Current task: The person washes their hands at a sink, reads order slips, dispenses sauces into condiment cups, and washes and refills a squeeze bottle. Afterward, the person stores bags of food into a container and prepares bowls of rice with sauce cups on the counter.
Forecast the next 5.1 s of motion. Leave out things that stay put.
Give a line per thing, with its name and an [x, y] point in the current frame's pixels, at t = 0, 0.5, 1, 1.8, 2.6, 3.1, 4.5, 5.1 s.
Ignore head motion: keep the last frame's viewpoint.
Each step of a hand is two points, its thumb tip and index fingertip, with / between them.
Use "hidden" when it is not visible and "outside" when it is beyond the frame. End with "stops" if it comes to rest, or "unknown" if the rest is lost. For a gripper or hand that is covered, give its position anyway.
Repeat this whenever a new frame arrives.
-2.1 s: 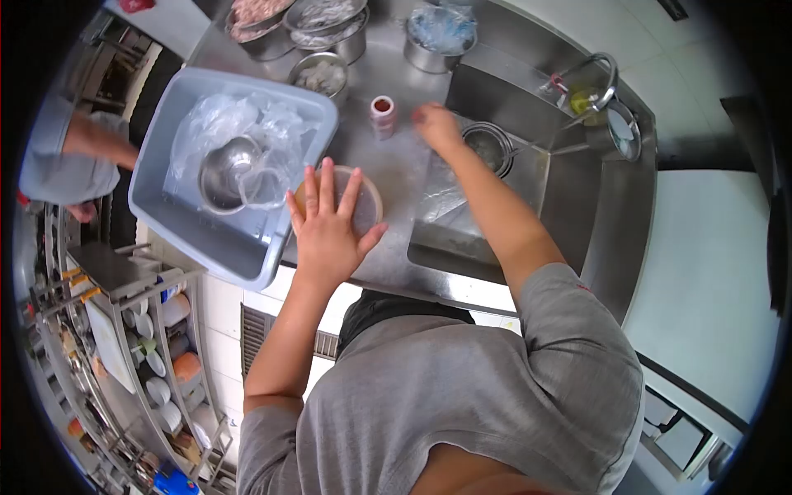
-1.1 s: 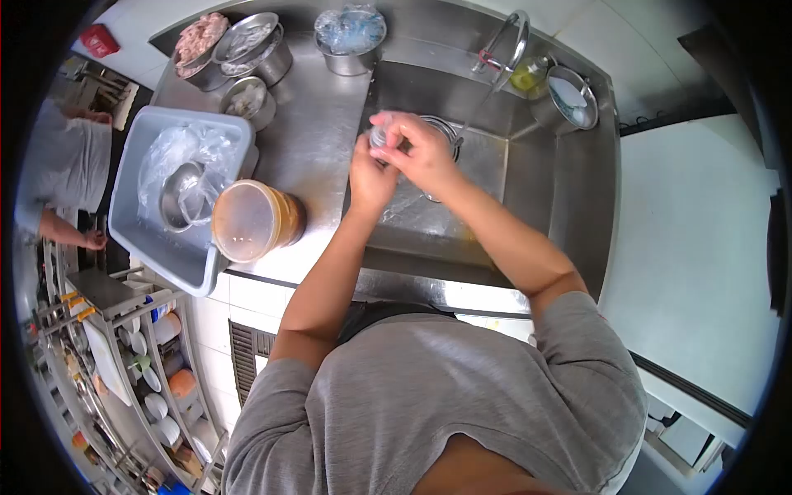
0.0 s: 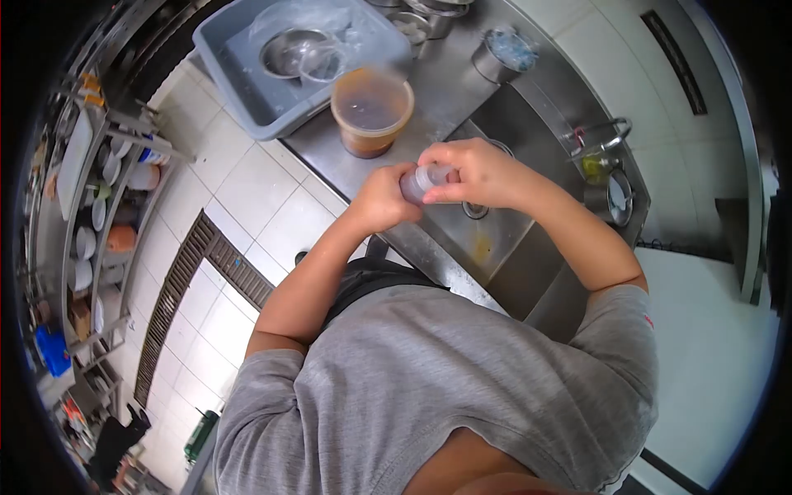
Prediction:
squeeze bottle of dark red sauce: [413, 187] [354, 241] [323, 208] [276, 239] [319, 217] [349, 154] [151, 425] [157, 449]
clear nozzle cap: [432, 177] [379, 211] [317, 156] [257, 223] [283, 210] [332, 123] [152, 418] [162, 452]
lidded plastic tub of orange sauce: [371, 111] [371, 111] [371, 111] [371, 111] [371, 111] [378, 107] [117, 284] [90, 391]
left hand: [413, 213]/[418, 184] [384, 265]/[393, 227] [346, 208]/[347, 184] [291, 233]/[277, 223] [332, 211]/[314, 200] [357, 156]/[355, 127] [157, 417]/[154, 418] [155, 441]/[160, 445]
right hand: [433, 202]/[426, 171] [388, 235]/[379, 199] [309, 190]/[291, 175] [572, 161]/[566, 158] [586, 160]/[583, 155] [400, 93]/[395, 95] [130, 260]/[133, 261] [84, 383]/[90, 388]

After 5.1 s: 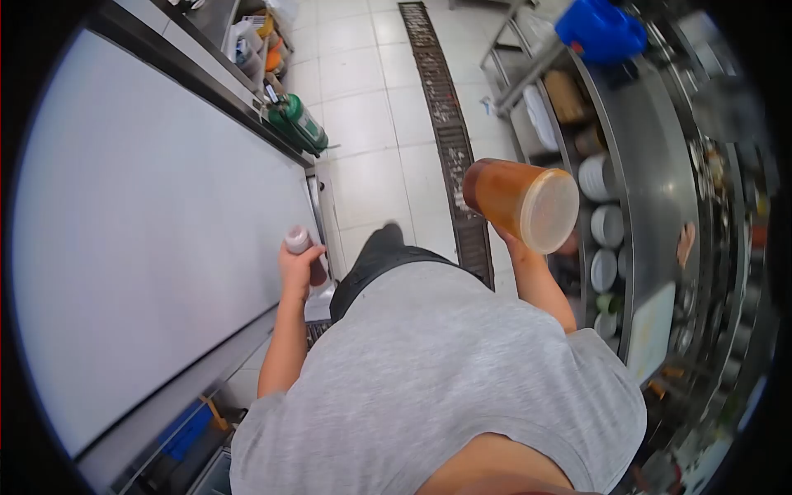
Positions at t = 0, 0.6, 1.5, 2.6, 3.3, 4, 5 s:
squeeze bottle of dark red sauce: [307, 257] [315, 21] [255, 55] outside outside stops
clear nozzle cap: [297, 238] [315, 17] [252, 52] outside outside stops
lidded plastic tub of orange sauce: [522, 204] [438, 2] [261, 73] hidden hidden hidden hidden
left hand: [322, 249]/[311, 239] [329, 22]/[318, 21] [269, 50]/[259, 56] outside outside outside outside
right hand: [546, 190]/[523, 175] [438, 6]/[435, 2] [267, 68]/[265, 76] outside outside outside outside

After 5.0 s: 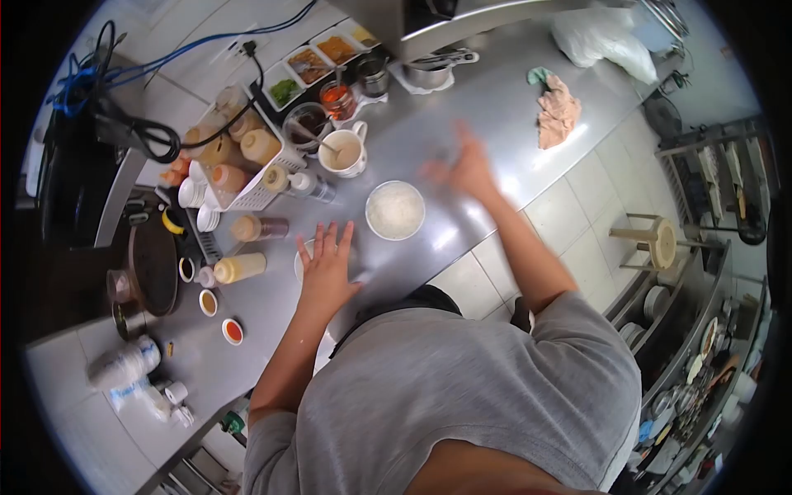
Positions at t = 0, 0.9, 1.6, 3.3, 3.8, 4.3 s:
pink and green cloths: [556, 108] [476, 182] [476, 203] [286, 324] stops
squeeze bottle of black sauce: [312, 187] [308, 189] [274, 203] [292, 258] hidden hidden
white plastic bag pack: [584, 35] [584, 35] [584, 35] [584, 35] [584, 35] [587, 18]
left hand: [355, 277]/[349, 226] [317, 196]/[289, 187] [285, 212]/[255, 196] [459, 307]/[463, 285] [598, 232]/[603, 200] [627, 60]/[596, 26]
right hand: [426, 170]/[456, 122] [501, 191]/[503, 170] [471, 221]/[480, 190] [525, 329]/[529, 316] [581, 287]/[579, 287] [650, 101]/[642, 100]

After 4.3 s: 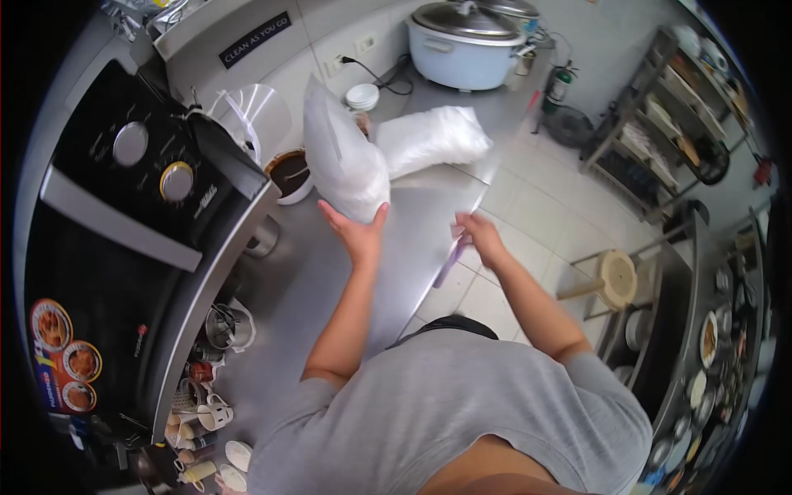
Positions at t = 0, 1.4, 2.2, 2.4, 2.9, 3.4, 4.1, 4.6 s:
white plastic bag pack: [346, 161] [353, 68] [430, 137] [414, 150] [418, 153] [470, 188] [416, 432] [467, 433]
white plastic bag pack: [433, 136] [433, 136] [433, 136] [433, 136] [433, 136] [522, 189] [453, 436] [460, 437]
left hand: [384, 207]/[320, 202] [393, 46]/[354, 87] [428, 105]/[413, 83] [451, 127]/[437, 105] [456, 136]/[439, 113] [464, 251]/[430, 256] [445, 452]/[444, 441] [471, 450]/[469, 442]
right hand: [462, 217]/[455, 218] [398, 7]/[376, 32] [419, 87]/[424, 80] [442, 121]/[442, 105] [434, 110]/[425, 90] [492, 162]/[473, 160] [401, 437]/[399, 430] [366, 407]/[365, 403]

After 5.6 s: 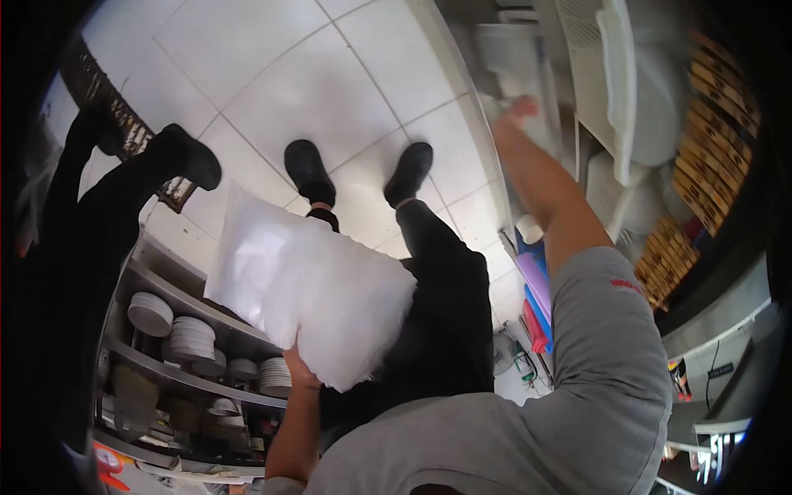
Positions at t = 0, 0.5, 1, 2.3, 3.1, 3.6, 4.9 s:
white plastic bag pack: [309, 285] [316, 280] [404, 204] [491, 96] [499, 89] [485, 102] hidden
white plastic bag pack: [359, 334] [364, 326] [451, 329] [491, 145] [487, 139] [490, 148] hidden
clear plastic storage bin: [514, 80] [468, 107] [468, 107] [468, 107] [468, 107] [468, 107] [510, 78]
left hand: [299, 326]/[308, 311] [308, 324]/[307, 309] [379, 291]/[375, 276] [520, 102]/[501, 62] [479, 78]/[492, 53] [463, 111]/[421, 78] [505, 78]/[517, 89]
right hand: [524, 137]/[523, 117] [442, 139]/[440, 117] [499, 258]/[534, 190] [495, 121]/[514, 100] [499, 98]/[520, 79] [491, 86]/[514, 67] [526, 164]/[542, 143]

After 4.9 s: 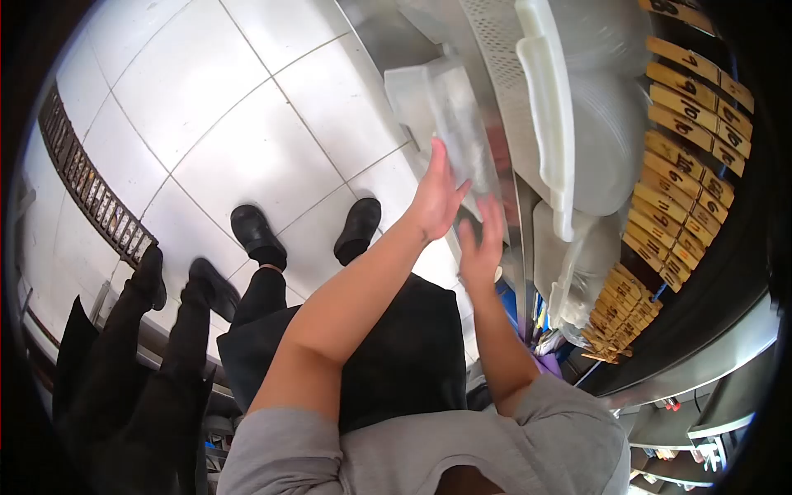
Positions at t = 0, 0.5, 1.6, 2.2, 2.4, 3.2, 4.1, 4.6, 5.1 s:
left hand: [430, 137]/[451, 141] [415, 146]/[414, 149] unknown
right hand: [463, 224]/[480, 199] [449, 284]/[459, 261] [671, 472]/[694, 440] unknown

